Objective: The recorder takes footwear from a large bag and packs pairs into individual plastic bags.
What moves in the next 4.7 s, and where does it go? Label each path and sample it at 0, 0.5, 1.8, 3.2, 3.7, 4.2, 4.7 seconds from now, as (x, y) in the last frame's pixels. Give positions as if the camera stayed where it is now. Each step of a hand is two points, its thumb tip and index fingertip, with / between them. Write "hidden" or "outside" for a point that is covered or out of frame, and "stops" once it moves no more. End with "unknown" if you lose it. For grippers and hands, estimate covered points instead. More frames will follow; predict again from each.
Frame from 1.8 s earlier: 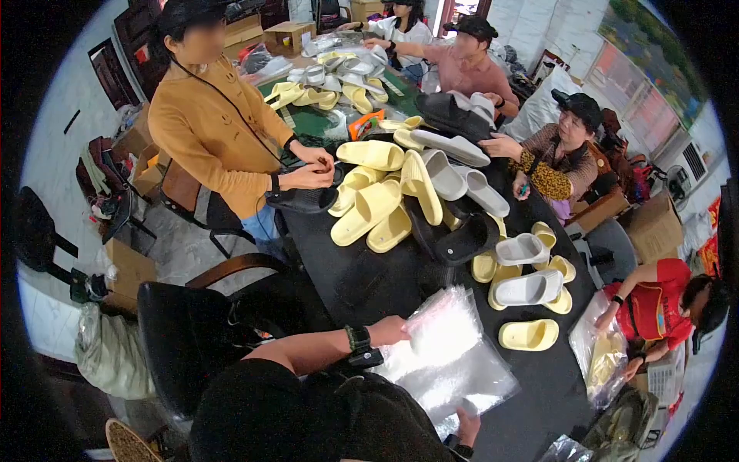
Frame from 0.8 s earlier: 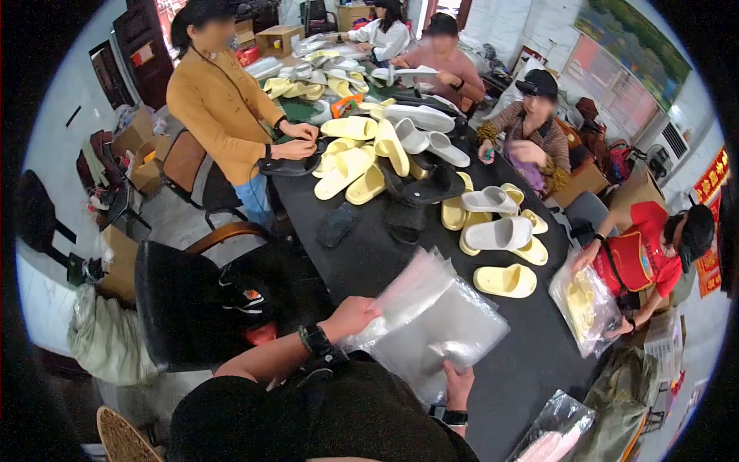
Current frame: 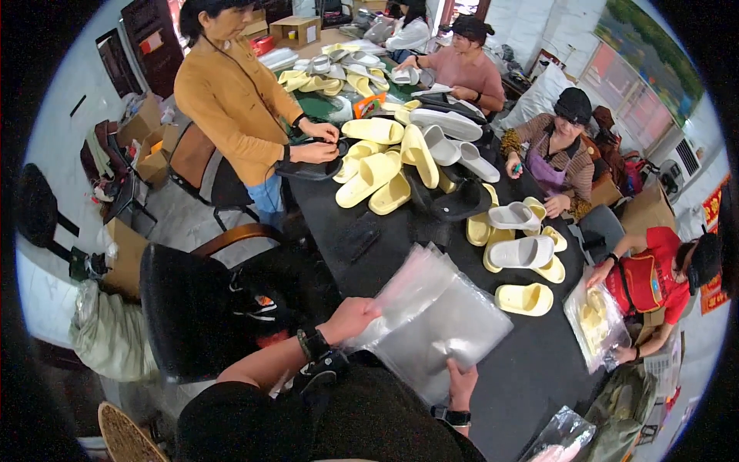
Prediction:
stack of clear plastic bags: (432, 321) (427, 339) (378, 393) (318, 318) (302, 256) (335, 90) hidden
left hand: (380, 313)/(374, 313) (371, 347)/(369, 337) (339, 440)/(334, 431) (264, 361)/(265, 361) (244, 282)/(251, 280) (320, 268)/(314, 248) (420, 363)/(443, 346)
right hand: (449, 361)/(459, 353) (452, 365)/(459, 354) (413, 403)/(411, 394) (378, 329)/(377, 312) (372, 280)/(379, 269) (436, 381)/(440, 378) (425, 458)/(426, 456)

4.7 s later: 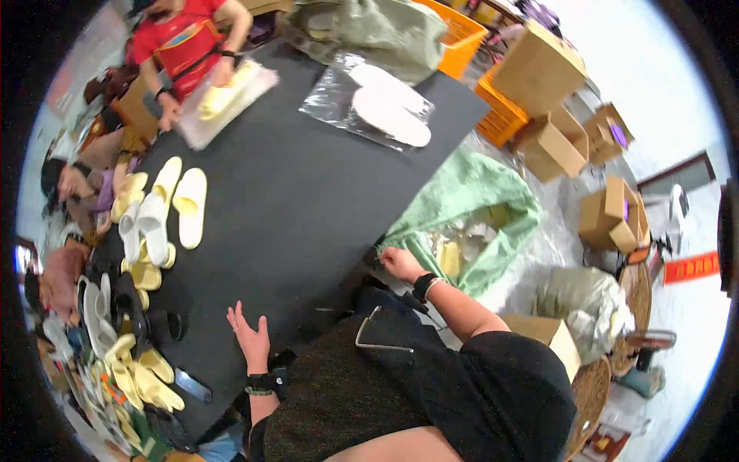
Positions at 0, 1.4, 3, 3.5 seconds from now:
large green woven sack: (471, 217) (471, 217) (457, 213) (450, 221)
bundle of bagged grey and yellow slippers: hidden (448, 247) (438, 237) (426, 255)
left hand: (262, 320)/(238, 303) (319, 294)/(300, 256) (417, 211)/(407, 200) (403, 225)/(397, 222)
right hand: (385, 259)/(384, 258) (439, 314)/(440, 313) (468, 199)/(462, 196) (438, 217)/(439, 211)

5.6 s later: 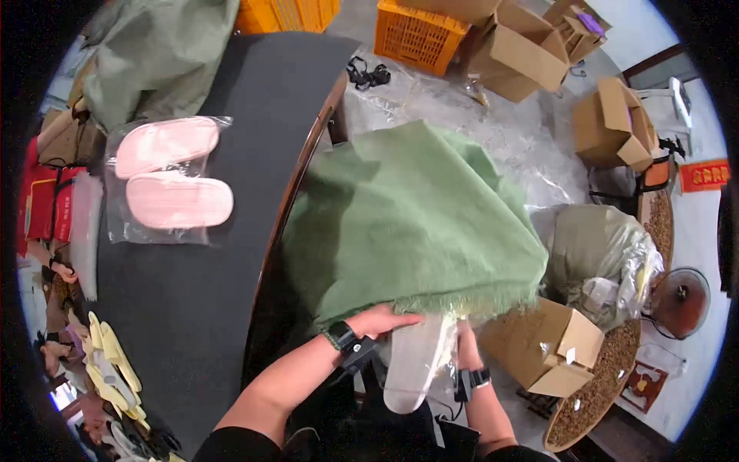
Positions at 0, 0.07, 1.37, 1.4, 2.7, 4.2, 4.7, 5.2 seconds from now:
large green woven sack: (413, 225) (413, 225) (413, 225) (413, 225) (394, 215) (391, 210) (379, 206) (373, 204)
bundle of bagged grey and yellow slippers: (425, 356) (434, 355) (124, 289) (123, 288) (132, 282) stops
bundle of bagged white and yellow slippers: hidden hidden hidden hidden (387, 262) (348, 284) (341, 289) (340, 290)
left hand: (412, 318)/(411, 310) (426, 336)/(422, 318) (170, 308)/(117, 273) (171, 309)/(118, 274) (383, 288)/(384, 280) (306, 260)/(291, 275) (311, 267)/(298, 278) (311, 263)/(303, 269)
right hand: (455, 319)/(439, 312) (469, 331)/(447, 325) (183, 276)/(197, 268) (187, 283)/(201, 273) (431, 269)/(432, 266) (365, 296)/(357, 270) (355, 293)/(346, 265) (354, 296)/(338, 266)

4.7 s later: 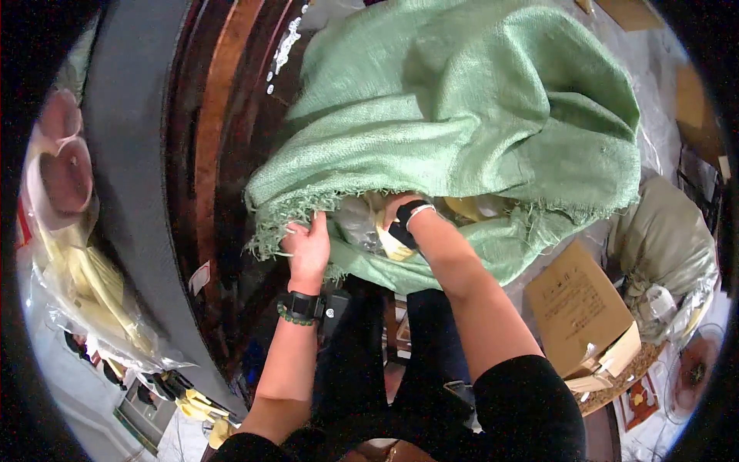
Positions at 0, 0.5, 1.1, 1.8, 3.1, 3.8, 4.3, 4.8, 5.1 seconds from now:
large green woven sack: (450, 139) (444, 146) (412, 180) outside outside stops
bundle of bagged white and yellow slippers: (375, 225) (374, 225) (392, 237) (494, 413) (63, 186) (46, 240) stops
pair of yellow slippers: hidden hidden hidden hidden (59, 172) (48, 227) hidden (122, 430) (132, 448)
clear plastic bag with white labels: hidden hidden hidden hidden (56, 168) (43, 224) hidden (116, 430) (131, 448)
left hand: (326, 210)/(309, 221) (323, 211)/(314, 215) (317, 223)/(307, 230) (261, 259)/(267, 214) (238, 394)/(236, 376) (214, 388)/(212, 370) (210, 401)/(207, 385) (200, 414)/(196, 398) (208, 411)/(205, 397)
right hand: (395, 229)/(387, 188) (392, 233)/(376, 188) (411, 255)/(394, 215) (557, 434)/(655, 335) unknown

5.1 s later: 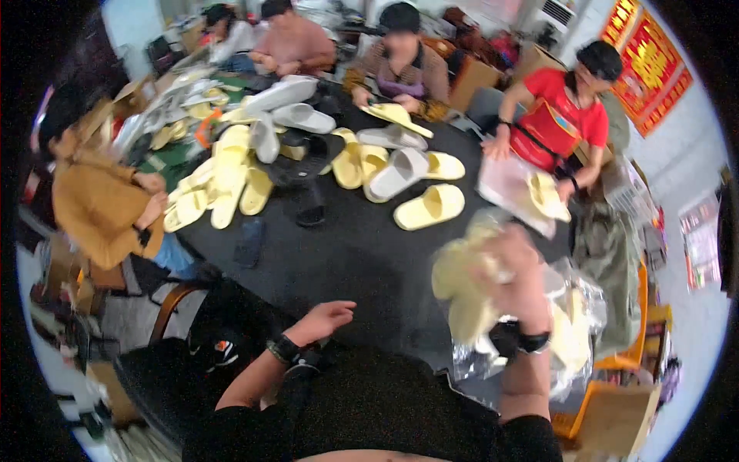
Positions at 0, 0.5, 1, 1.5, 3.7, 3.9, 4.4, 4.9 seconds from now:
pair of yellow slippers: (471, 277) (403, 264) (402, 271) (402, 271) (396, 291) (393, 290) (392, 283) (396, 283)
clear plastic bag with white labels: (476, 277) (386, 249) (389, 261) (391, 263) (388, 283) (390, 283) (394, 280) (396, 275)
left hand: (350, 315)/(353, 305) (306, 255)/(302, 248) (362, 271)/(346, 253) (351, 269)/(346, 265) (355, 292)/(367, 284) (351, 287)/(356, 280) (345, 291)/(354, 263) (383, 291)/(406, 275)
right hand: (469, 273)/(475, 252) (426, 298)/(432, 286) (421, 331)/(447, 304) (420, 328)/(441, 303) (436, 293)/(443, 291) (437, 294)/(444, 293) (430, 308)/(454, 278) (426, 336)/(447, 284)

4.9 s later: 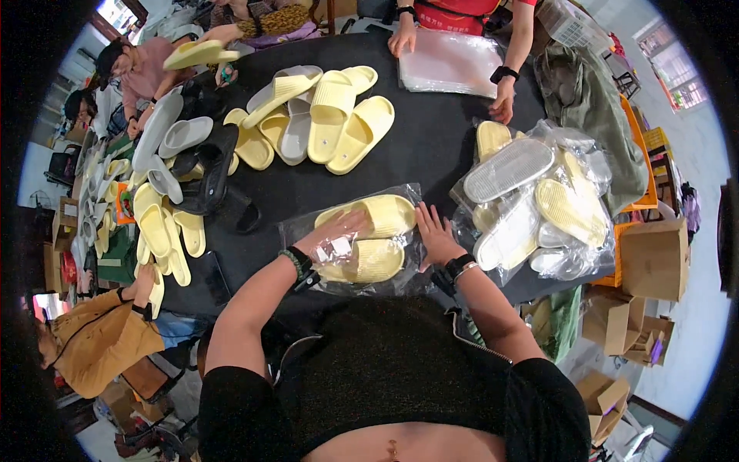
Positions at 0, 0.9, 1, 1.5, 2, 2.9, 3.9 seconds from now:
pair of yellow slippers: (364, 238) (242, 257) (232, 257) (373, 238) (338, 240) (347, 256) (316, 265)
left hand: (356, 252)/(369, 224) (240, 264)/(243, 258) (227, 267)/(229, 262) (373, 241)/(374, 236) (334, 244)/(333, 234) (345, 264)/(346, 252) (309, 288)/(286, 275)
right hand: (425, 270)/(419, 208) (421, 273)/(419, 211) (415, 276)/(415, 213) (415, 285)/(413, 231) (421, 290)/(428, 239) stops

